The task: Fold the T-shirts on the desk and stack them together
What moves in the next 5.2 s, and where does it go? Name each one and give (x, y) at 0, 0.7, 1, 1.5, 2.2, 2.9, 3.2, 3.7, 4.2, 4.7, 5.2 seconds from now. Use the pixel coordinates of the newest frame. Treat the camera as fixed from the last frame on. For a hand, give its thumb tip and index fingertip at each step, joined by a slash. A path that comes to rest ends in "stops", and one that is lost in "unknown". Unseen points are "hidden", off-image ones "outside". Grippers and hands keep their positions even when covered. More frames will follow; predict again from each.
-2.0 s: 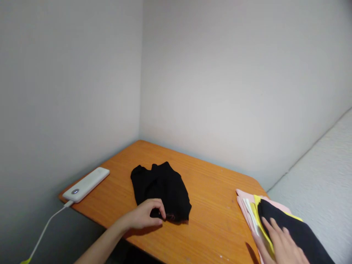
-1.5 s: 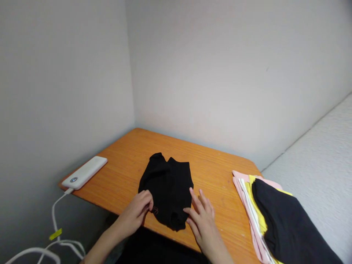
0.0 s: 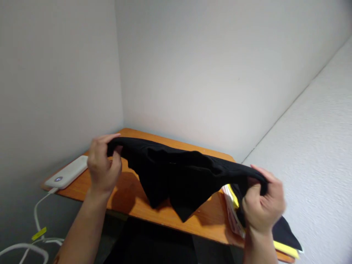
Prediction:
black T-shirt with heart print: (179, 176) (172, 192) (169, 192) (166, 184) (165, 183) (152, 175) (147, 181) (149, 182) (150, 185) stops
left hand: (119, 148)/(118, 138) (150, 145)/(151, 137) (158, 165)/(159, 158) (160, 162)/(159, 154) (206, 230)/(200, 217) (159, 191)/(155, 193) (125, 199)/(125, 201) (128, 205)/(128, 204) (121, 162)/(117, 165) (127, 154)/(122, 154) (150, 147)/(146, 146)
right hand: (255, 182)/(253, 170) (211, 159)/(213, 153) (190, 175)/(191, 166) (179, 172)/(184, 164) (201, 164)/(203, 165) unknown

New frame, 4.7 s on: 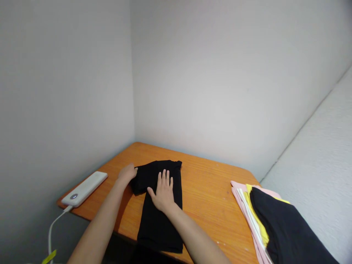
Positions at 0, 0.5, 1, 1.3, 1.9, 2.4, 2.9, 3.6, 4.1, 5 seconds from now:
black T-shirt with heart print: (161, 205) (159, 206) (159, 205) (159, 208) (160, 204) (164, 197) (164, 204) (167, 225) stops
left hand: (137, 170)/(133, 169) (160, 162)/(156, 161) (157, 159)/(153, 158) (139, 167)/(129, 169) (151, 161)/(150, 165) (164, 183)/(167, 176) (157, 203)/(160, 188) (147, 228)/(146, 226) (148, 226)/(138, 235) (147, 221)/(141, 232)
right hand: (149, 188)/(160, 173) (159, 180)/(170, 170) (160, 183)/(174, 175) (153, 189)/(156, 174) (146, 200)/(153, 183) (136, 238)/(145, 202) outside/(165, 227) (193, 222)/(189, 226) (183, 218)/(190, 225) (188, 216)/(194, 226)

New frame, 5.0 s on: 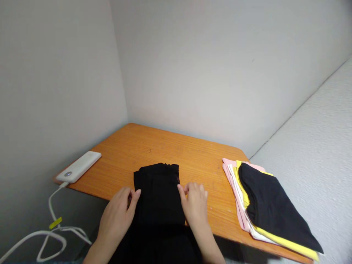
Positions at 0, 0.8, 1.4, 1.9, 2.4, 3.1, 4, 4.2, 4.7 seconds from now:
black T-shirt with heart print: (158, 197) (162, 192) (287, 188) (271, 201) (268, 198) (238, 152) (115, 133) stops
stack of folded T-shirts: (269, 207) (269, 207) (269, 207) (269, 207) (258, 202) (234, 167) (126, 127) stops
pink T-shirt: (234, 192) (234, 192) (234, 192) (234, 192) (236, 194) (232, 196) (134, 123) (137, 123) (138, 121)
right hand: (180, 188)/(185, 195) (186, 188)/(189, 182) (320, 189)/(327, 191) (284, 217)/(287, 216) (281, 217)/(289, 218) (251, 155)/(256, 149) (142, 127)/(143, 125) (139, 128)/(143, 129) (133, 123)/(136, 126)

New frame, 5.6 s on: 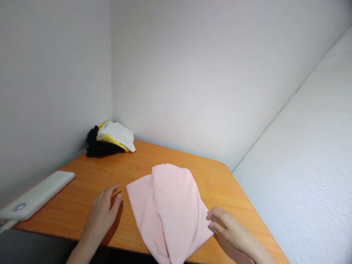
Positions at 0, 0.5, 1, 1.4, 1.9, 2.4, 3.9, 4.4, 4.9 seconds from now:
pink T-shirt: (169, 209) (190, 214) (204, 214) (202, 209) (209, 217) (204, 229) hidden (192, 194) (176, 194)
left hand: (120, 194)/(120, 187) (169, 232)/(171, 236) (163, 213)/(175, 199) (185, 213)/(179, 221) (204, 235)/(195, 251) (164, 203)/(164, 198) unknown
right hand: (213, 223)/(208, 223) (173, 222)/(176, 199) (199, 200)/(194, 203) (214, 234)/(215, 247) (203, 227)/(202, 220) (257, 209)/(245, 207) unknown

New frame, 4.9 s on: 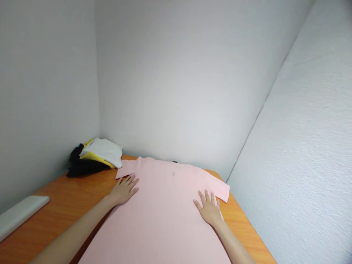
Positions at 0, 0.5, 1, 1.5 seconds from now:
pink T-shirt: (164, 213) (161, 214) (164, 214) (170, 222)
left hand: (137, 189)/(138, 181) (118, 172)/(119, 169) (130, 171)/(127, 170) (147, 194)/(144, 183)
right hand: (195, 202)/(200, 193) (197, 205)/(201, 193) (196, 202)/(201, 192) (203, 210)/(206, 198)

